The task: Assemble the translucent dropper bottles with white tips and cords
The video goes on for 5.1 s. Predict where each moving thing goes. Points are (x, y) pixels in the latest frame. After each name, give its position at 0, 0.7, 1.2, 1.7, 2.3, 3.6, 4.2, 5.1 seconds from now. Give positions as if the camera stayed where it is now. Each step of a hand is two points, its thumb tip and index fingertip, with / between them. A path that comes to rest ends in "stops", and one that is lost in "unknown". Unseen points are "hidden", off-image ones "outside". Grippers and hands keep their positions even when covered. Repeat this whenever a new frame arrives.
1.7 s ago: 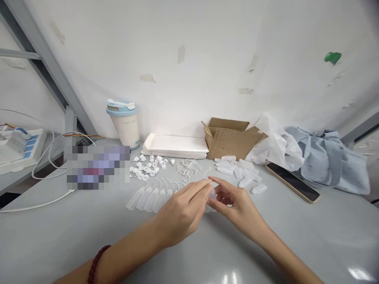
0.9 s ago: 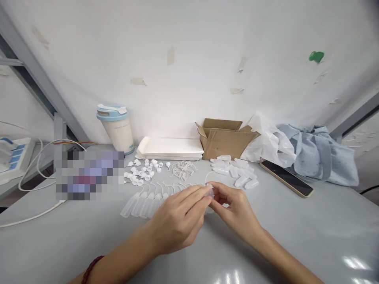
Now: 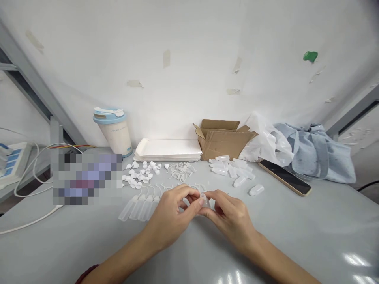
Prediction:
translucent dropper bottle: (204, 202) (203, 195) (215, 199) (215, 202) stops
translucent dropper bottle: (240, 181) (240, 181) (240, 181) (240, 181) (240, 181) (233, 181) (211, 191) (209, 188)
white tip with cord: hidden hidden hidden hidden hidden (173, 169) (200, 182) (203, 181)
left hand: (202, 200)/(206, 204) (200, 192)/(202, 188) (193, 187)/(194, 187) (194, 188)/(196, 188) (172, 176)/(178, 176) (176, 168)/(176, 155) (199, 207)/(206, 181) (199, 210)/(209, 189)
right hand: (201, 205)/(203, 200) (204, 202)/(202, 190) (211, 192)/(213, 193) (211, 196)/(214, 200) (247, 178)/(239, 175) (233, 184)/(231, 181) (208, 196)/(204, 188) (208, 193)/(202, 176)

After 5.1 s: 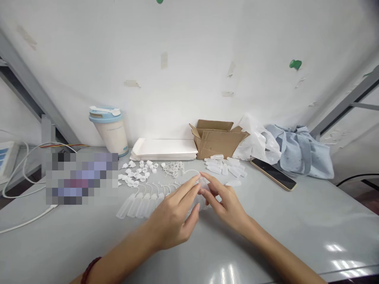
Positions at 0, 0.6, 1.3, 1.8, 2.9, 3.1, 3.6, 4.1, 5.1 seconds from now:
translucent dropper bottle: (204, 184) (204, 183) (198, 194) (198, 195) (122, 269) (115, 263) (117, 256) (114, 257) (102, 267)
white tip with cord: (198, 177) (201, 176) (194, 187) (194, 187) (132, 242) (125, 238) (125, 238) (125, 238) (115, 242)
left hand: (195, 205)/(204, 185) (196, 201)/(205, 191) (197, 193)/(198, 203) (199, 190)/(200, 199) outside/(138, 254) (115, 278)/(130, 245) (113, 256)/(122, 225) (113, 230)/(116, 211) outside/(118, 243)
right hand: (203, 189)/(198, 174) (203, 188)/(201, 179) (198, 202)/(195, 189) (197, 201)/(194, 189) (199, 206)/(192, 209) (210, 184)/(207, 187) (221, 172)/(220, 176) (222, 172)/(220, 177) (219, 175)/(218, 178)

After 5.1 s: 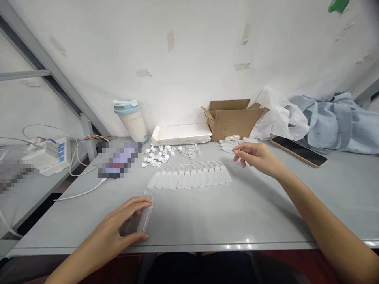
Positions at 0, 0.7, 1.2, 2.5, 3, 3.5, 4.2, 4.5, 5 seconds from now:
translucent dropper bottle: (144, 219) (153, 209) stops
translucent dropper bottle: (252, 160) (252, 160) (252, 160) (229, 159) (210, 177) (210, 174) (210, 172) stops
white tip with cord: (150, 205) (157, 197) stops
white tip with cord: hidden hidden hidden (188, 161) (203, 174) (207, 173) (211, 167) (209, 163) (205, 160)
left hand: (147, 231)/(152, 205) (155, 220)/(159, 197) (154, 202)/(157, 185) (189, 159)/(190, 159) (198, 172)/(204, 171) (201, 178)/(211, 172) (202, 179)/(213, 167) (202, 176)/(212, 166) (205, 175)/(212, 161)
right hand: (235, 152)/(234, 156) (234, 153)/(233, 157) (242, 151)/(239, 153) (234, 165)/(229, 161) (215, 185)/(207, 175) (216, 183)/(212, 179) (215, 179)/(208, 163) (214, 179)/(207, 159) (213, 177)/(209, 162)

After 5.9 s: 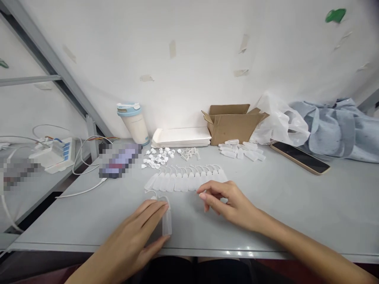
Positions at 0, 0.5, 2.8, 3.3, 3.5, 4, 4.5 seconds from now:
translucent dropper bottle: (167, 221) (161, 214) (158, 214) stops
translucent dropper bottle: (228, 153) (228, 153) (227, 153) (228, 155) (227, 156) (223, 155) (200, 171)
white tip with cord: (167, 206) (163, 200) (160, 202) stops
white tip with cord: hidden hidden hidden (172, 148) (176, 149) (178, 147) (193, 164)
left hand: (163, 234)/(170, 207) (158, 223)/(166, 203) unknown
right hand: (202, 195)/(198, 199) (207, 183)/(205, 191) (232, 156)/(227, 151) (230, 157)/(228, 155) (230, 158)/(227, 155) (226, 158)/(223, 152) (208, 177)/(204, 166)

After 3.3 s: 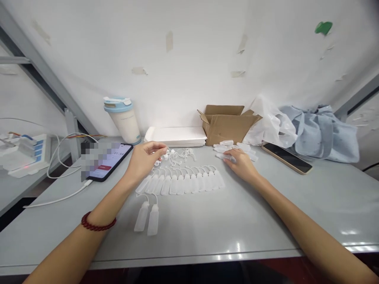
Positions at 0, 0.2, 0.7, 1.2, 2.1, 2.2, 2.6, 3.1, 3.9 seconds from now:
translucent dropper bottle: (224, 156) (223, 157) (219, 156) (200, 175) (205, 179) (206, 177) (207, 173) (208, 174) (203, 182)
white tip with cord: (167, 149) (172, 150) (174, 148) (191, 167) (201, 169) (202, 169) (202, 166) (203, 166) (204, 172)
left hand: (169, 149)/(168, 149) (172, 151)/(172, 150) (174, 150)/(174, 148) (190, 167)/(192, 164) (186, 177)/(203, 173) (187, 177)/(204, 171) (187, 178)/(204, 172) (190, 176)/(206, 166) (201, 193)/(210, 176)
right hand: (225, 158)/(223, 156) (225, 159)/(222, 156) (222, 159)/(219, 153) (206, 180)/(202, 168) (207, 184)/(203, 169) (208, 182)/(202, 168) (210, 177)/(204, 166) (211, 175)/(203, 164) (205, 181)/(196, 175)

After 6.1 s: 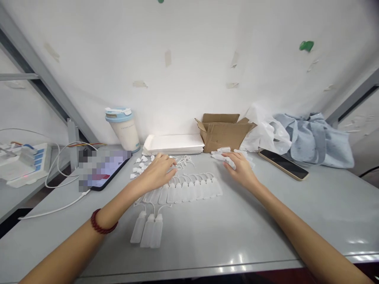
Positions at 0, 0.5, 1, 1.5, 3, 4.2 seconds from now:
translucent dropper bottle: (219, 157) (219, 157) (222, 160) (223, 162) (199, 182) (197, 190)
white tip with cord: hidden (177, 163) (171, 161) (172, 159) (195, 174) (197, 182)
left hand: (176, 169)/(177, 168) (177, 167)/(178, 170) (172, 164)/(171, 167) (173, 158)/(170, 160) (190, 184)/(199, 182) (197, 188)/(201, 189)
right hand: (224, 162)/(220, 157) (223, 164)/(215, 157) (224, 163)/(217, 160) (224, 162)/(219, 165) (201, 191)/(195, 170) (198, 197)/(191, 183)

